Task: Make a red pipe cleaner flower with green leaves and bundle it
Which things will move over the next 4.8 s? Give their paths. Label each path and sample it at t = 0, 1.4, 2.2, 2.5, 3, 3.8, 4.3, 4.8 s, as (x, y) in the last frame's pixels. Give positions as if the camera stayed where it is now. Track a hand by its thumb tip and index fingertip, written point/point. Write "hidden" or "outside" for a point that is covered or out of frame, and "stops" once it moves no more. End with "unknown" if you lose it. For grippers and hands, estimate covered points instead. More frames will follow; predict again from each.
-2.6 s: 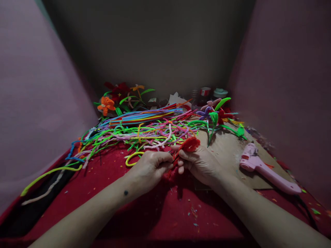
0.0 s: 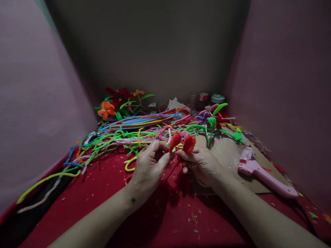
red pipe cleaner flower on a stem: (189, 144) (184, 147) (182, 150) (183, 153) (184, 154) (185, 149) (183, 148) (185, 148)
red pipe cleaner petal: (175, 141) (179, 147) hidden hidden hidden hidden hidden hidden
left hand: (173, 153)/(170, 154) (179, 157)/(179, 154) (179, 160)/(177, 161) (179, 160)/(174, 162) (176, 160)/(175, 162) (181, 167)/(181, 165) (173, 160)/(177, 158) (176, 162)/(181, 161)
right hand: (180, 153)/(178, 155) (179, 158)/(173, 157) (178, 162)/(175, 160) (175, 164)/(172, 162) (175, 165)/(171, 160) (176, 157)/(184, 166) (176, 158)/(178, 167) (182, 153)/(183, 143)

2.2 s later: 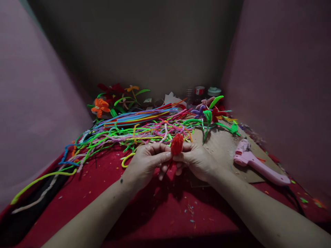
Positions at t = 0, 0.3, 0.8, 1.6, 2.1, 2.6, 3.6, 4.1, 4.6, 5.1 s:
red pipe cleaner flower on a stem: (177, 145) (178, 147) (179, 149) (180, 144) (178, 142) (180, 142) (180, 148) (180, 149) (178, 142) (165, 135)
left hand: (173, 154)/(172, 156) (173, 155)/(169, 157) (171, 154)/(170, 157) (176, 161)/(176, 159) (168, 155)/(172, 153) (171, 157)/(176, 155) (172, 160)/(175, 154) (174, 160)/(174, 157) (169, 153)/(170, 154) (163, 143)/(163, 149)
right hand: (172, 157)/(170, 155) (170, 159)/(167, 157) (169, 160)/(166, 155) (171, 152)/(179, 161) (171, 153)/(173, 161) (177, 147)/(178, 138) (182, 139)/(177, 136) (181, 139)/(176, 140) (186, 134)/(182, 136) (199, 172)/(190, 150)

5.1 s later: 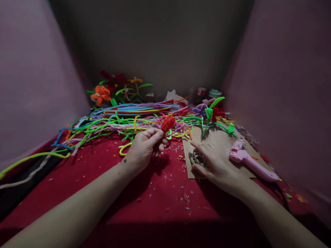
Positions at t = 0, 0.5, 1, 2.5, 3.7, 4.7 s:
red pipe cleaner flower on a stem: (168, 125) (167, 125) (165, 125) (175, 128) (178, 131) (179, 129)
small round spool with holes: (198, 159) (175, 145) (175, 143) hidden hidden (176, 152)
left hand: (165, 132)/(164, 138) (164, 133)/(168, 133) (163, 135)/(166, 137) (171, 140)/(172, 146) (171, 140)/(170, 146) (173, 139)/(171, 137)
right hand: (196, 164)/(189, 143) (176, 152)/(177, 121) (176, 145)/(168, 142) (171, 139)/(169, 141) (171, 142)/(167, 144) (174, 139)/(172, 139)

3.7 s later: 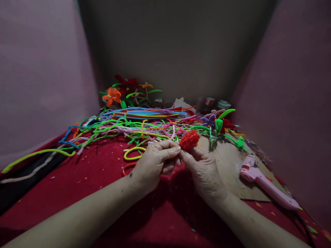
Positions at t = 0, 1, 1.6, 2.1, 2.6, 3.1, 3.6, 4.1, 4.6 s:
red pipe cleaner flower on a stem: (189, 141) (191, 138) (194, 140) (194, 139) (187, 134) (185, 134) (187, 132) (188, 132) (182, 136)
small round spool with holes: hidden (190, 166) (189, 164) (188, 163) (185, 161) (183, 163) (185, 157) (187, 157) hidden
left hand: (181, 149)/(180, 156) (184, 149)/(182, 146) (180, 155)/(188, 148) (181, 149)/(184, 148) (179, 147)/(179, 153) (174, 152)/(176, 151) (178, 144)/(176, 146) (183, 148)/(180, 151) (171, 135)/(171, 140)
right hand: (181, 152)/(176, 153) (184, 149)/(182, 149) (185, 148)/(183, 150) (184, 150)/(180, 150) (180, 143)/(179, 146) (178, 143)/(177, 147) (179, 142)/(176, 142) (183, 142)/(180, 142) (176, 148)/(175, 151)

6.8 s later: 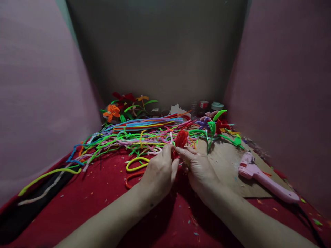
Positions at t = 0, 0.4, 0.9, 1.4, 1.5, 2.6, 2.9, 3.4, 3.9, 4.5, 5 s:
red pipe cleaner flower on a stem: (181, 140) (181, 140) (180, 138) (180, 136) (181, 137) (178, 136) (176, 138) (174, 133) (174, 138) (163, 150) (164, 149)
small round spool with holes: hidden hidden hidden (184, 162) (185, 163) (184, 164) (183, 164) (180, 156) hidden hidden hidden
left hand: (177, 159)/(177, 151) (175, 157)/(176, 159) (174, 153)/(177, 160) (175, 152)/(174, 160) (176, 152)/(174, 160) (173, 151)/(172, 159) (170, 151)/(172, 162) (170, 146)/(169, 156) (168, 148)/(170, 142) (162, 152)/(167, 143) (158, 149)/(171, 142)
right hand: (177, 149)/(175, 147) (178, 148)/(176, 148) (176, 152)/(172, 149) (178, 150)/(178, 149) (179, 150)/(178, 148) (176, 150)/(174, 146) (173, 151)/(171, 152) (169, 143)/(165, 141) (173, 147)/(166, 143) (167, 158)/(158, 158) (167, 156)/(158, 156)

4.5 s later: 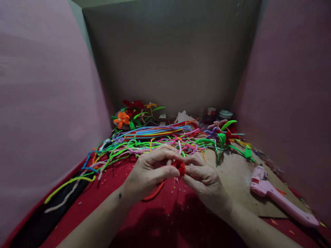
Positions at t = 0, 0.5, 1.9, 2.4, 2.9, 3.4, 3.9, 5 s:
red pipe cleaner flower on a stem: (179, 167) (180, 167) (192, 151) (190, 150) (190, 152) (187, 151) (189, 150) (189, 152)
left hand: (180, 172)/(184, 163) (176, 168)/(187, 162) (182, 165)/(184, 167) (184, 163)/(181, 169) (185, 169)/(185, 172) (181, 162)/(180, 169) (184, 165)/(184, 173) (182, 165)/(181, 175)
right hand: (181, 174)/(173, 174) (181, 172)/(173, 172) (185, 163)/(183, 158) (184, 164)/(183, 162) (185, 164)/(184, 161) (184, 163)/(179, 159) (185, 166)/(184, 164) (181, 167)/(179, 161)

